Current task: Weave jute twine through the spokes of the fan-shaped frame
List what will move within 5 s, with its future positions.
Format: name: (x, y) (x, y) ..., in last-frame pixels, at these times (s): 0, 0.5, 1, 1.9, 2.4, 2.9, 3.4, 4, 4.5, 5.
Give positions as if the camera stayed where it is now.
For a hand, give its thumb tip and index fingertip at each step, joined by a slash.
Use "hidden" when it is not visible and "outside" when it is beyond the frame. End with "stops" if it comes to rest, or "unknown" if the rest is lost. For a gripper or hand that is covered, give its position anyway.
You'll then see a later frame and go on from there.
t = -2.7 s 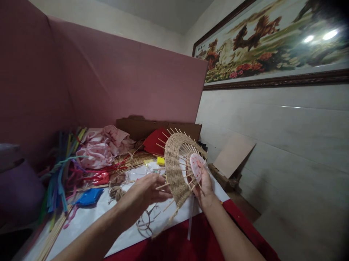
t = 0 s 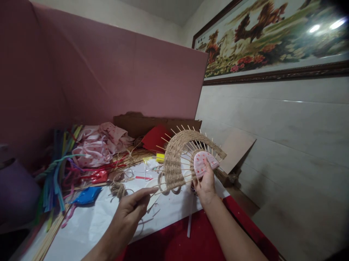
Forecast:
fan-shaped frame with woven jute and pink centre: (190, 156) (189, 156) (188, 157) (188, 157) (184, 159) stops
jute twine strand: (151, 205) (156, 201) (156, 200) (146, 197) (152, 205) (151, 205) (155, 201) (156, 211) (153, 210) (155, 205)
left hand: (152, 198)/(157, 190) (160, 204)/(164, 195) (160, 204)/(161, 190) (147, 191)/(145, 193) (155, 197)/(150, 202) (157, 201)/(157, 196) (159, 202)/(160, 200) (161, 204)/(159, 201) (158, 197)/(160, 196) (158, 191)/(159, 209)
right hand: (206, 159)/(199, 156) (202, 160)/(196, 158) (203, 162)/(198, 159) (203, 160)/(198, 158) (195, 162)/(191, 158) (196, 163)/(191, 160) (199, 164)/(194, 161) stops

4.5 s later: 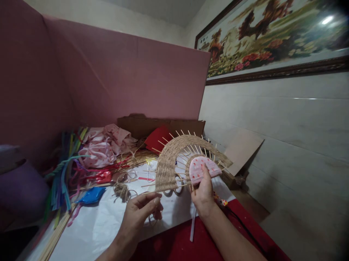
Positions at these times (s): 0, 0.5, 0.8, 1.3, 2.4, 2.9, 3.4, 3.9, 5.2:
jute twine strand: (154, 212) (156, 206) (157, 208) (157, 210) (155, 215) (155, 216) (155, 223) (156, 225) (150, 209)
left hand: (159, 198)/(162, 197) (159, 192)/(160, 211) (160, 192)/(162, 209) (163, 194)/(165, 206) (153, 191)/(152, 217) (155, 190)/(155, 212) (154, 191)/(153, 208) (158, 194)/(159, 211) (153, 197)/(154, 194)

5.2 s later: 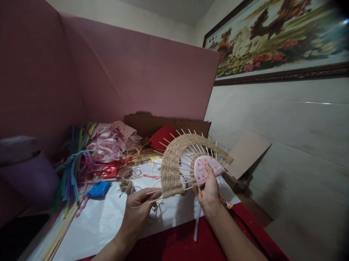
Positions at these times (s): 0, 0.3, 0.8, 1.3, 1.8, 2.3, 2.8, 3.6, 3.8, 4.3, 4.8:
fan-shaped frame with woven jute and pink centre: (192, 159) (191, 162) (188, 164) (185, 167) (183, 171) (178, 176) (178, 175) (175, 178) (175, 179) (173, 181) (172, 181)
jute twine strand: (157, 205) (150, 202) (147, 194) (148, 197) (141, 190) (140, 189) (138, 189) (137, 188) (137, 187) (134, 184) (133, 184)
left hand: (160, 195)/(161, 191) (155, 191)/(153, 192) (147, 185)/(146, 186) (152, 187)/(153, 189) (146, 183)/(144, 184) (145, 182)/(143, 182) (143, 180)/(143, 180) (140, 179)/(142, 179) (141, 178)/(138, 182) (134, 176)/(132, 176) (136, 176)/(135, 179)
right hand: (205, 164)/(200, 161) (203, 165)/(199, 161) (200, 165)/(197, 162) (197, 165)/(194, 161) (195, 165)/(190, 163) (192, 167)/(188, 165) (191, 167)/(188, 164) (188, 168)/(184, 167) (188, 168)/(184, 167) (187, 169)/(182, 167) (185, 169)/(181, 166)

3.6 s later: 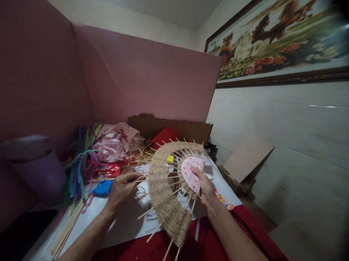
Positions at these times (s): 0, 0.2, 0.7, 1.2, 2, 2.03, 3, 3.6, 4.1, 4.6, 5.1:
fan-shaped frame with woven jute and pink centre: (177, 178) (177, 179) (175, 181) (174, 181) (173, 182) (173, 182) (170, 190) (169, 190) (169, 192) (170, 195) (171, 197)
jute twine strand: (140, 186) (140, 185) (138, 183) (137, 183) (134, 183) (134, 183) (129, 180) (131, 181) (129, 179) (129, 181) (129, 182)
left hand: (144, 178)/(145, 178) (144, 177)/(141, 181) (138, 174)/(136, 175) (140, 175)/(139, 178) (140, 175)/(140, 176) (139, 175)/(140, 175) (131, 172)/(130, 173) (136, 173)/(134, 176) (133, 174)/(134, 173) (132, 176)/(134, 173) (134, 178)/(134, 177)
right hand: (190, 169)/(185, 167) (190, 169)/(186, 167) (188, 170)/(184, 168) (187, 169)/(183, 166) (186, 171)/(180, 171) (185, 172)/(180, 172) (183, 176)/(178, 176) (183, 176)/(176, 176) (182, 177)/(174, 178) (182, 179)/(173, 183) (183, 180)/(174, 184)

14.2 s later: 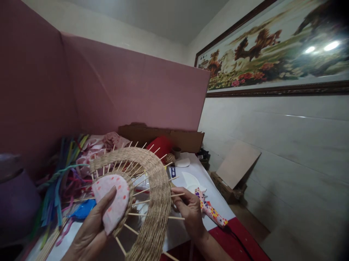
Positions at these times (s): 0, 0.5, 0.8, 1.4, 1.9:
fan-shaped frame with woven jute and pink centre: (135, 192) (127, 187) (124, 183) (124, 182) (142, 165)
jute twine strand: (172, 196) (170, 197) (169, 197) (169, 199) (180, 190)
left hand: (120, 194)/(124, 188) (116, 192)/(118, 184) (113, 190)/(114, 183) (114, 188)/(116, 181) (131, 166)/(132, 162)
right hand: (173, 196)/(168, 193) (172, 200)/(168, 200) (172, 203)/(167, 197) (174, 204)/(169, 199) (184, 195)/(181, 189)

